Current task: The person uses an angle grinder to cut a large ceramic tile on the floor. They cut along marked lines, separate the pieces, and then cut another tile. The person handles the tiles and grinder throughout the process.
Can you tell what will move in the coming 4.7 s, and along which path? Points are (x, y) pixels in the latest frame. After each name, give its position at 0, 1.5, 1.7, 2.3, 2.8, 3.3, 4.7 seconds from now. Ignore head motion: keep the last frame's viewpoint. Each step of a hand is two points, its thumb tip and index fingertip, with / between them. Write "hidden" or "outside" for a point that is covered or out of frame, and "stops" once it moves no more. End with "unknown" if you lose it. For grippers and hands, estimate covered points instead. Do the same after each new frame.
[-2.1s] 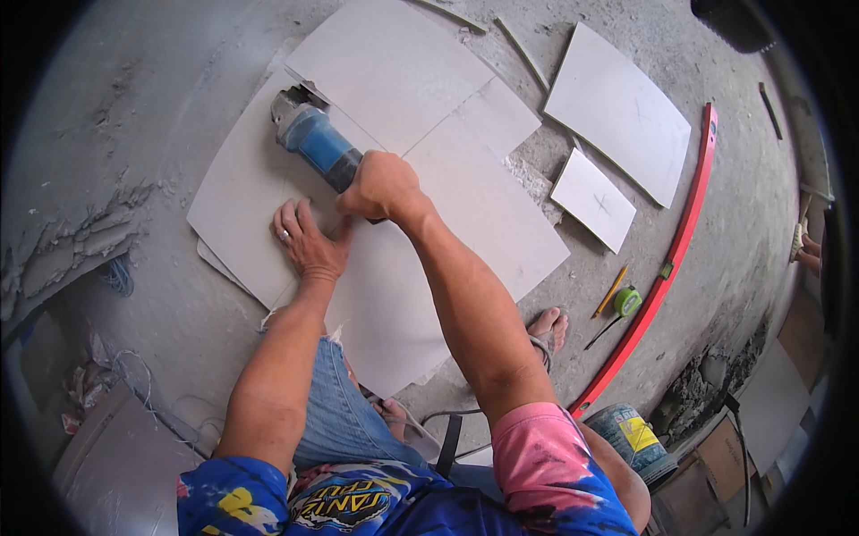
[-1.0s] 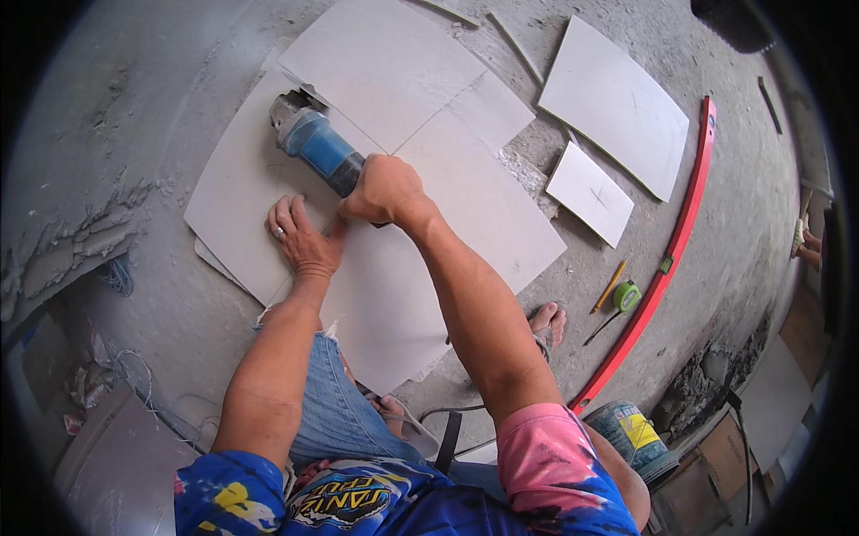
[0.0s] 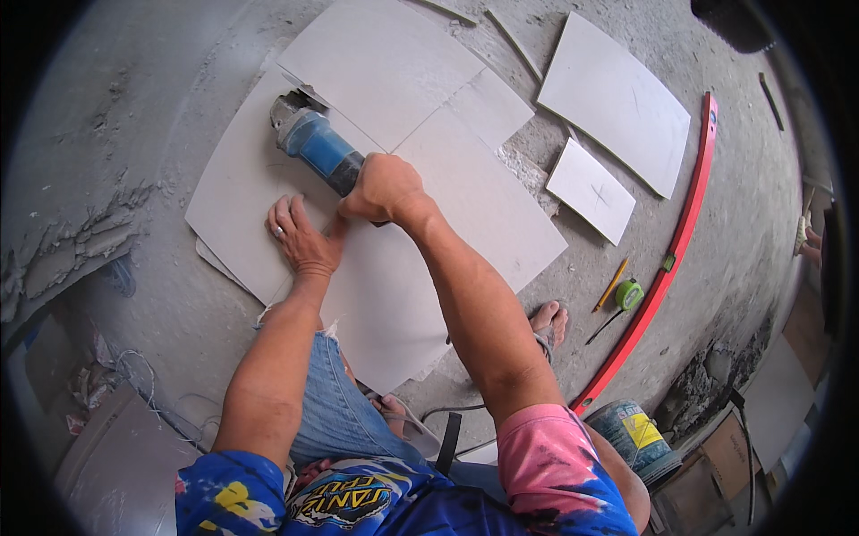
blue angle grinder: (326, 151) (330, 156) (332, 157) (336, 160) (336, 160) (344, 167) (345, 168)
right hand: (350, 207)/(373, 195) (353, 212)/(379, 200) (353, 212)/(381, 199) (367, 216)/(382, 205) (363, 215)/(382, 204) (370, 221)/(393, 206) (371, 223)/(393, 208)

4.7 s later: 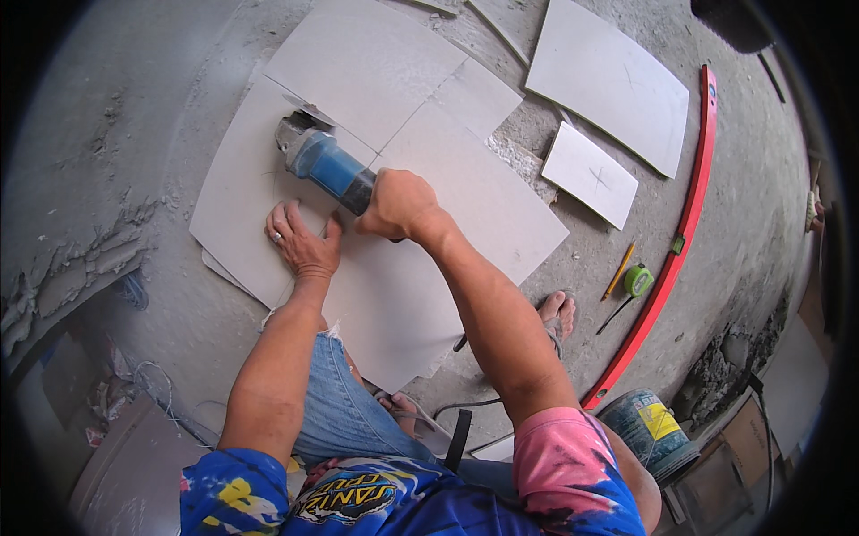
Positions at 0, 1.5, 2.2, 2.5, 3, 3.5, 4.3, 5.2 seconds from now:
blue angle grinder: (337, 170) (341, 173) (340, 170) (340, 168) (340, 168) (344, 174) (346, 174) (355, 183)
right hand: (367, 223)/(388, 206) (373, 231)/(391, 219) (378, 228)/(389, 218) (376, 226)/(386, 215) (374, 226)/(386, 215) (374, 234)/(393, 222) (378, 233)/(394, 222) (387, 242)/(405, 231)

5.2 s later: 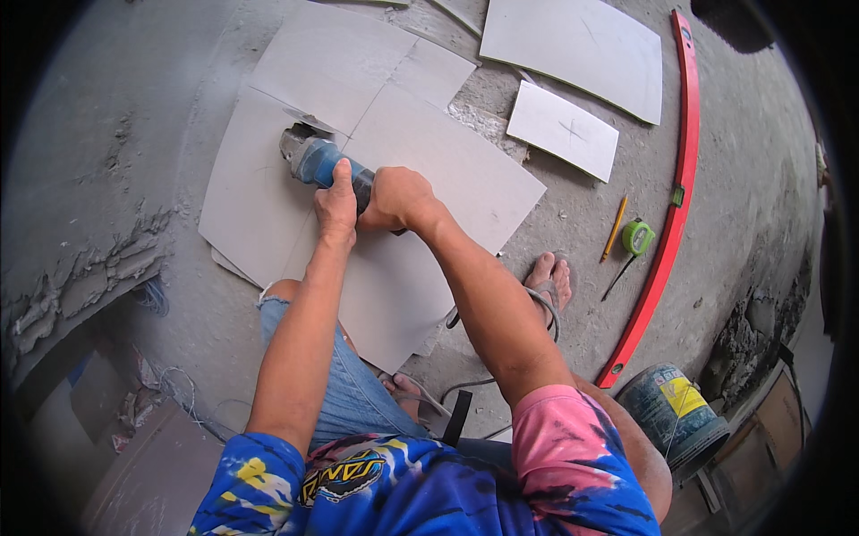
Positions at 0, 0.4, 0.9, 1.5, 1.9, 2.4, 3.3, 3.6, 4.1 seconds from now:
right hand: (368, 219)/(387, 208) (369, 217)/(385, 207) (369, 216)/(385, 207) (375, 221)/(393, 211) (378, 223)/(395, 212) (385, 218)/(394, 215) stops

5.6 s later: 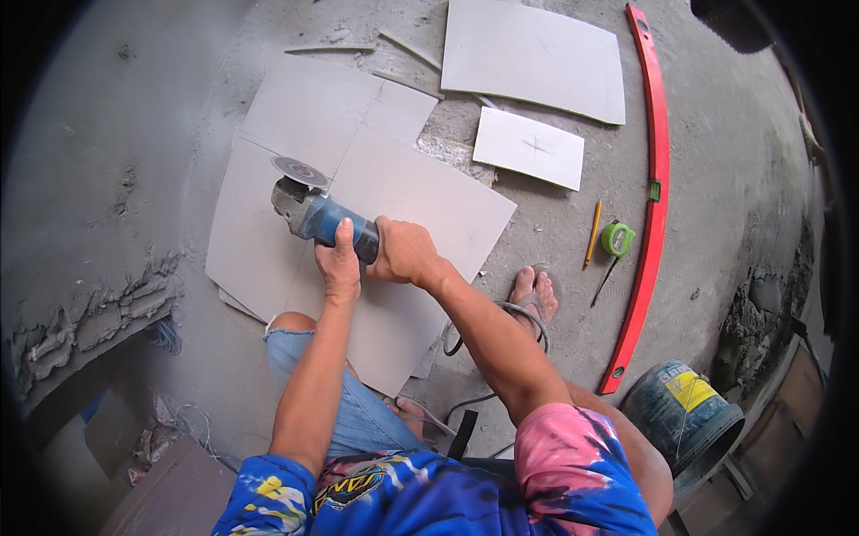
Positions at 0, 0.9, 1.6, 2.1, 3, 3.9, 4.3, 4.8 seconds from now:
blue angle grinder: (336, 225) (516, 321) (688, 290) (687, 295) (695, 287) stops
large notched ceramic tile: (333, 210) (333, 210) (333, 210) (333, 210) (333, 210) (333, 210) (351, 212) (346, 211)
small rectangular tile piece with cross mark: (530, 147) (530, 147) (530, 147) (530, 147) (530, 147) (574, 90) (564, 86) (564, 86)
left hand: (345, 219)/(340, 215) (513, 244)/(508, 219) (418, 294)/(397, 246) (413, 293)/(391, 247) (433, 297)/(406, 251) (436, 298)/(405, 262) (332, 346)/(316, 366) (330, 328)/(352, 314)
right hand: (375, 263)/(387, 240) (505, 316)/(521, 275) (650, 305)/(664, 308) (651, 308)/(667, 315) (597, 227)/(621, 198) (584, 132)/(606, 105) (520, 85)/(543, 68) (399, 127)/(419, 100)

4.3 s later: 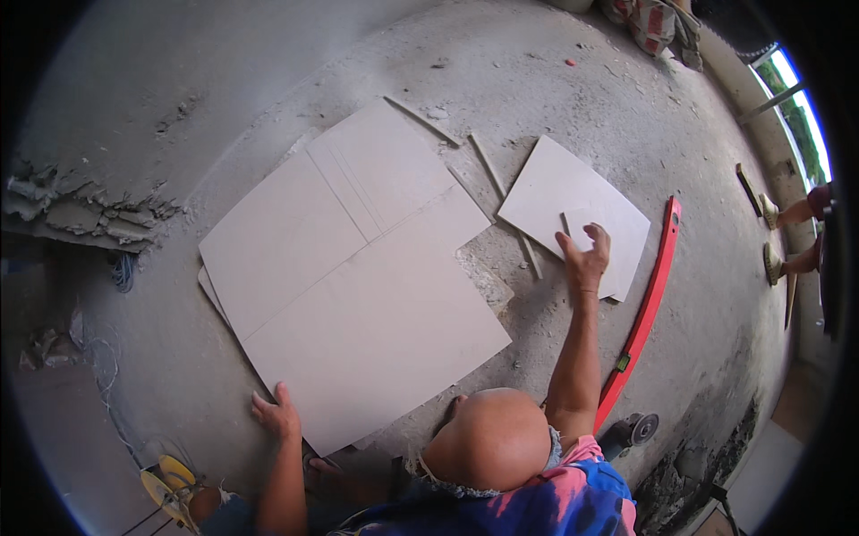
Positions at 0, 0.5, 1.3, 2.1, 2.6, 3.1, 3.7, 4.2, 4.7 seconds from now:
large notched ceramic tile: (350, 272) (347, 270) (338, 295) (356, 262) (346, 284) (348, 287) (350, 286) (359, 281) (364, 281)
left hand: (278, 384)/(253, 394) (281, 366)/(305, 362) (250, 400)/(272, 409) (231, 337)/(236, 357) (221, 356)/(212, 372) (264, 410)/(278, 395) (259, 403)/(271, 384) (225, 370)/(238, 357) (205, 252)/(222, 256)
right hand: (552, 233)/(577, 226) (436, 224)/(461, 206) (454, 253)/(471, 259) (491, 249)/(504, 270) (472, 320)/(488, 320) (483, 297)/(501, 292) (425, 166)/(449, 150) (496, 200)/(518, 209) (527, 305)/(547, 321)

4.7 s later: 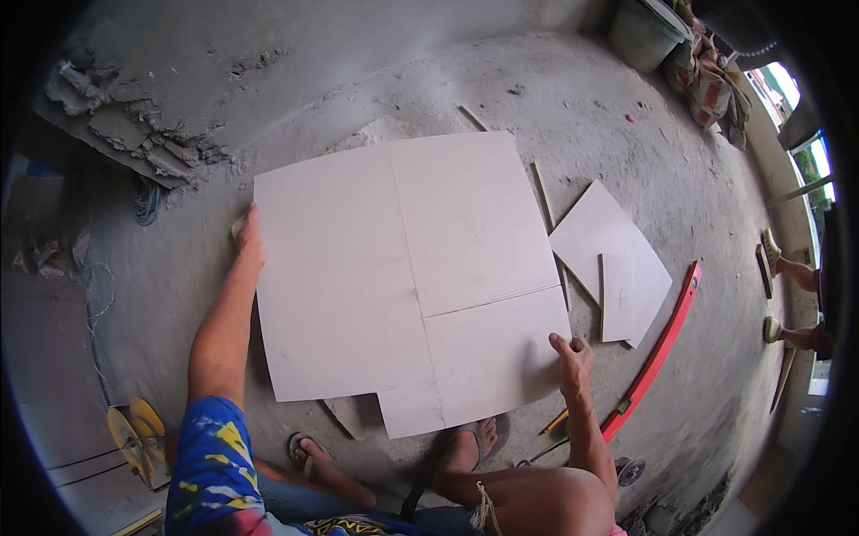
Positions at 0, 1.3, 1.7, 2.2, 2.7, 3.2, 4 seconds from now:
blue angle grinder: (625, 473) (625, 473) (625, 473) (612, 480) (611, 484) (605, 490) outside
large notched ceramic tile: (408, 275) (421, 257) (419, 259) (426, 255) stops
left hand: (255, 201)/(270, 210) (295, 170)/(298, 174) (310, 179)/(306, 160) (295, 274)/(294, 229) (292, 270)/(291, 226) (297, 274)/(295, 230) (382, 416)/(389, 389)
right hand: (556, 336)/(570, 355) (526, 373)/(527, 378) (527, 373)/(528, 371) (581, 471)/(596, 482) (548, 469)/(566, 481) (575, 485)/(573, 493) (647, 535)/(672, 496)

